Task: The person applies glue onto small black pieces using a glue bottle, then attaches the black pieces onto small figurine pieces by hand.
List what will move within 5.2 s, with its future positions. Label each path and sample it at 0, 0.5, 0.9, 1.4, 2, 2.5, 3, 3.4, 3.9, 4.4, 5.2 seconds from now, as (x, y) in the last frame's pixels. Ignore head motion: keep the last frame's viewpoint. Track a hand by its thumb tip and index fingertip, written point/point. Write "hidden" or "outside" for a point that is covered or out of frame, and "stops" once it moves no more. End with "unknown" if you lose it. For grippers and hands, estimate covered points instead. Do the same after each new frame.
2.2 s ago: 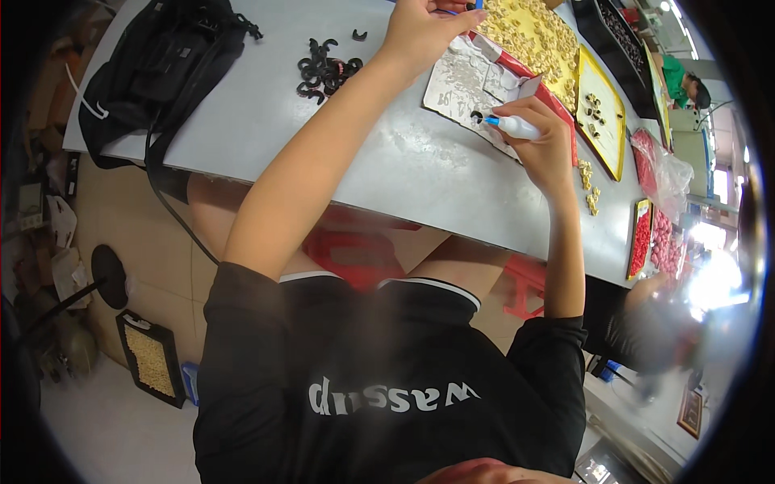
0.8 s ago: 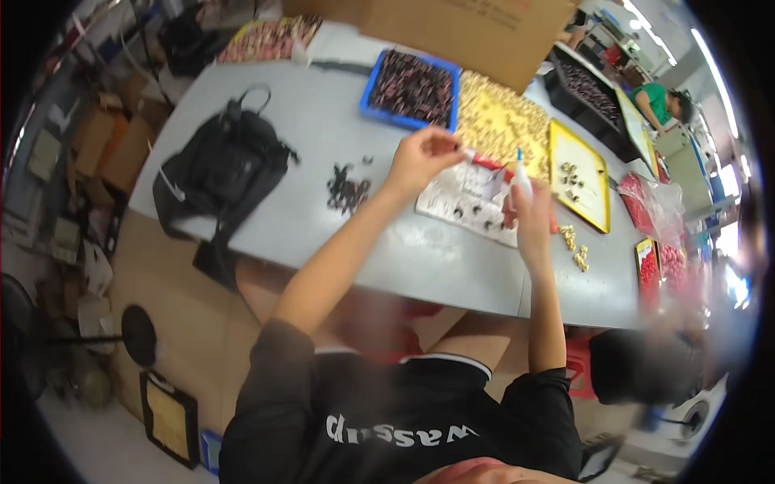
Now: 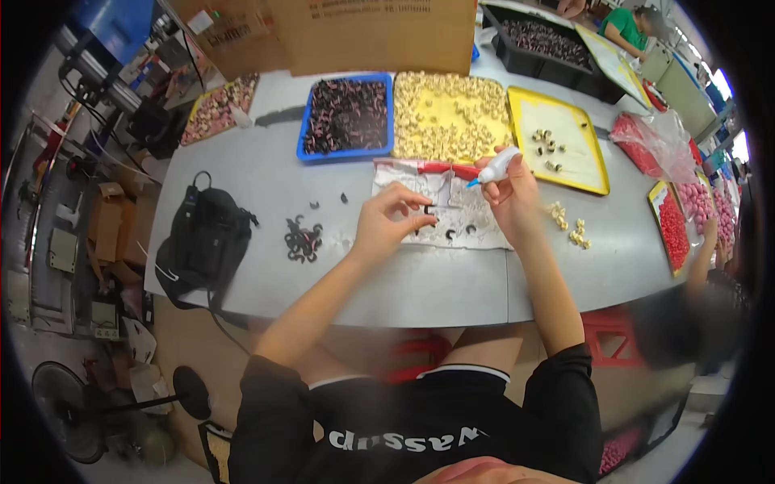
white glue bottle with blue tip: (498, 167) (486, 180) (484, 183) (484, 180) (485, 180) (485, 181) (486, 181) (487, 180) (516, 198) (510, 211) (510, 211)
small black curved piece: (429, 209) (436, 220) (436, 224) (436, 222) (441, 227) (440, 227) (441, 227) (437, 227) (420, 201) (417, 201) (416, 196)
left hand: (431, 222)/(426, 206) (443, 236)/(436, 213) (442, 241)/(434, 218) (442, 239)/(434, 217) (446, 244)/(436, 223) (447, 245)/(439, 222) (447, 246)/(439, 223) (445, 244)/(437, 220) (427, 215)/(422, 199) (418, 210)/(414, 194) (417, 205)/(413, 189)
right hand: (525, 154)/(495, 152) (508, 166)/(486, 173) (504, 169)/(483, 177) (502, 168)/(482, 176) (506, 167)/(485, 176) (506, 169)/(484, 176) (508, 167)/(486, 176) (515, 165)/(492, 175) (513, 208)/(525, 192) (572, 227)/(587, 215) (587, 209)/(591, 199)

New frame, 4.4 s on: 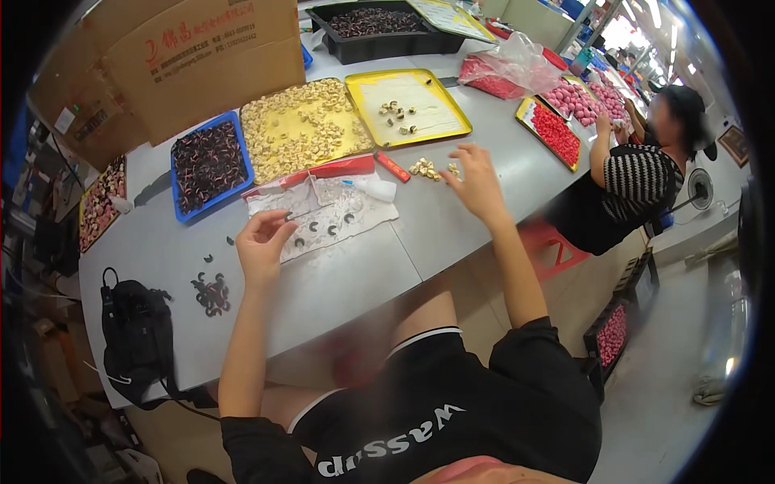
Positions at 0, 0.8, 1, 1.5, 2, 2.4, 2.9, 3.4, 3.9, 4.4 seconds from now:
small black curved piece: (289, 217) (286, 213) (271, 216) (285, 211) (290, 214) (297, 221) (305, 227) (318, 246) (318, 254) (310, 240)
small cream figurine piece: hidden (452, 144) (366, 139) (310, 186) (304, 206) (303, 217) (310, 224) (324, 244) (324, 252) (315, 236)
left hand: (293, 224)/(284, 212) (290, 220)/(281, 208) (282, 222)/(272, 210) (295, 219)/(285, 208) (301, 223)/(288, 209) (306, 231)/(293, 217) (314, 238)/(304, 219) (321, 250)/(313, 238) (317, 256)/(313, 245) (322, 251)/(313, 232)
right hand: (443, 175)/(453, 158) (449, 153)/(450, 143) (378, 148)/(374, 135) (318, 188)/(308, 177) (312, 206)/(305, 191) (309, 215)/(299, 198) (315, 221)/(310, 201) (329, 245)/(317, 212) (330, 254)/(316, 220) (324, 248)/(307, 233)

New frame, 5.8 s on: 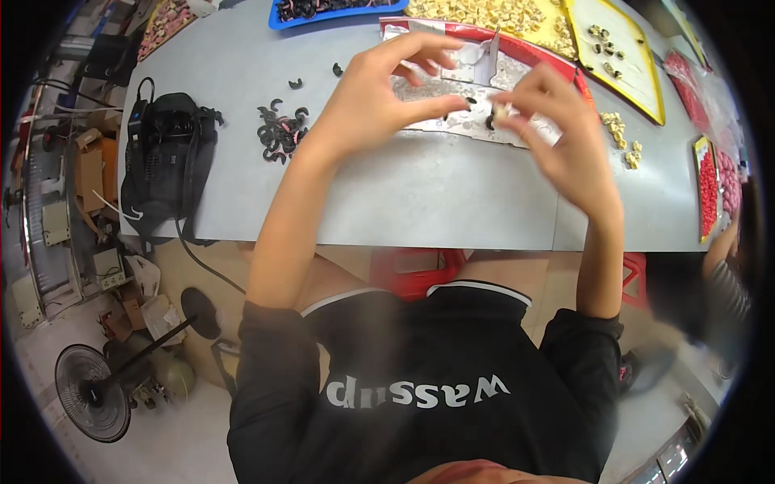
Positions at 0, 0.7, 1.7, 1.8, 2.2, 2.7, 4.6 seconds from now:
white glue bottle with blue tip: hidden (567, 103) (524, 46) (515, 58) (496, 66) (490, 71) hidden
small black curved piece: (490, 120) (481, 158) stops
small cream figurine piece: (500, 114) (486, 158) stops
left hand: (455, 103)/(462, 65) (440, 108)/(435, 101) (428, 125)/(444, 80) (427, 125)/(444, 81) (426, 115)/(441, 84) stops
right hand: (508, 129)/(498, 109) (561, 121)/(578, 89) (549, 28)/(526, 36) (543, 36)/(517, 44) (499, 58)/(496, 57) (486, 62)/(495, 61) unknown

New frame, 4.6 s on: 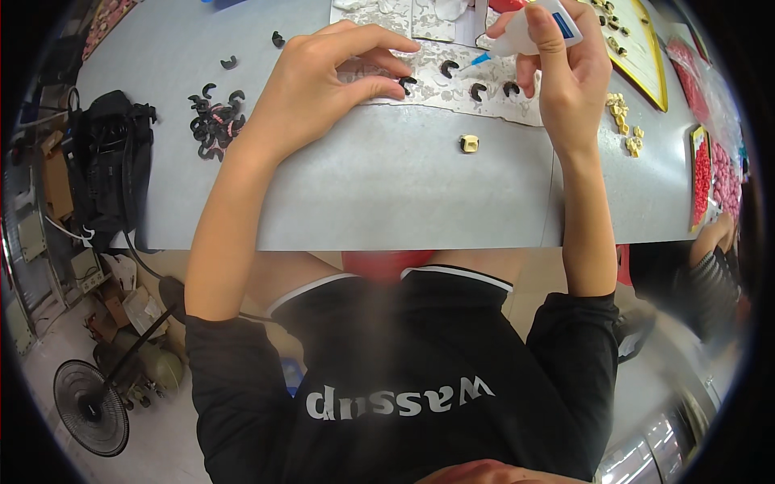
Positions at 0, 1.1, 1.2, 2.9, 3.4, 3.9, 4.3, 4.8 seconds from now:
white glue bottle with blue tip: hidden (525, 29) (524, 29) (544, 42) (558, 42) (564, 42) (557, 43) (567, 40)

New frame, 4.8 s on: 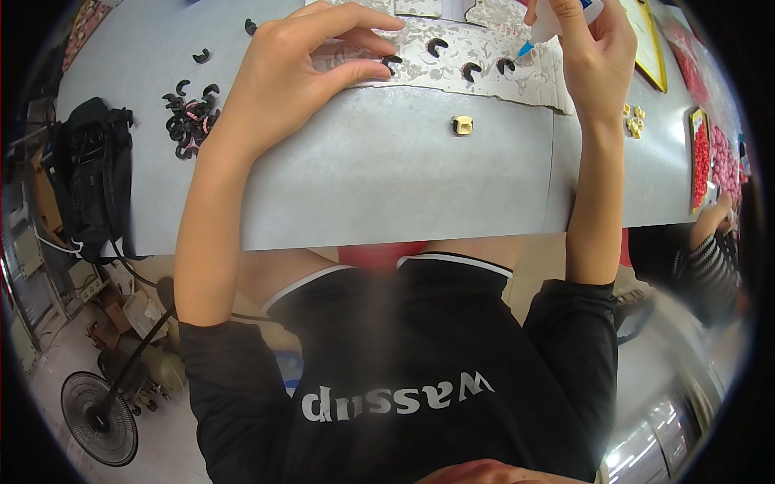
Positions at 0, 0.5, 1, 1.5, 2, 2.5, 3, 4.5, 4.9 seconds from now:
white glue bottle with blue tip: (561, 15) (553, 16) (612, 5) (567, 51) (553, 57) stops
small black curved piece: (391, 62) (390, 62) (393, 63) (395, 64) (382, 58) (378, 49) (364, 28) (450, 21) (465, 45)
small cream figurine piece: hidden hidden hidden hidden hidden (632, 111) outside (464, 24) (481, 46)
left hand: (382, 73)/(406, 30) (383, 73)/(404, 29) (378, 72)/(389, 32) (383, 76)/(397, 35) (376, 74)/(388, 22) (372, 66)/(380, 9) (364, 45)/outside (447, 48)/outside (462, 65)/outside
right hand: outside outside outside (550, 72)/(568, 49) (605, 111)/(621, 100) (621, 100)/(631, 98) outside (477, 31)/(466, 16) (498, 45)/(473, 5)

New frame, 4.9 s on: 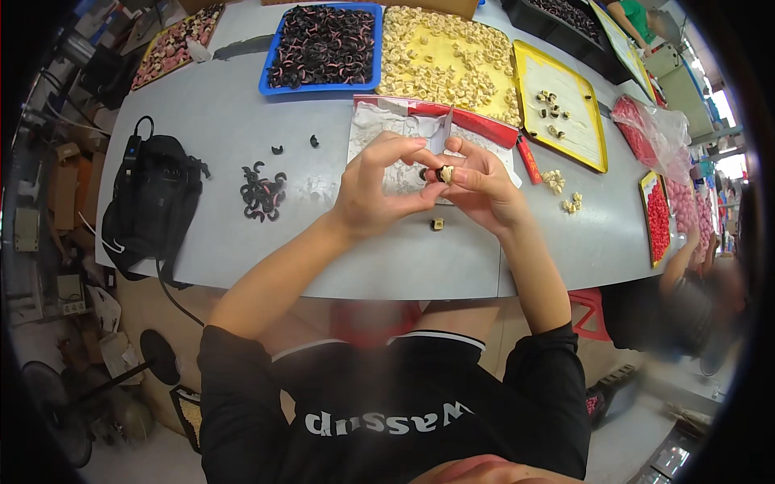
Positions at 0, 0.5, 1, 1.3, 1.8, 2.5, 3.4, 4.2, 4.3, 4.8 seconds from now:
small black curved piece: (440, 174) (435, 202) (426, 195) (421, 190) hidden hidden hidden hidden hidden hidden
small cream figurine piece: (448, 174) (441, 202) (413, 192) (427, 192) (422, 195) (427, 199) hidden (445, 192) (444, 193) (528, 137)
left hand: (438, 185)/(423, 143) (442, 219)/(426, 197) (424, 206)/(413, 183) (423, 199)/(413, 182) (421, 203)/(403, 186) (429, 206)/(412, 187) (434, 205)/(434, 194) (442, 202)/(441, 185) (444, 203)/(438, 188) (415, 160)/(418, 139)
right hand: (457, 173)/(447, 146) (450, 202)/(441, 158) (435, 196)/(430, 156) (438, 197)/(434, 167) (432, 195)/(413, 193) (434, 197)/(414, 210) (430, 198)/(423, 213) (443, 192)/(426, 198) (443, 192)/(426, 200) (523, 143)/(509, 136)

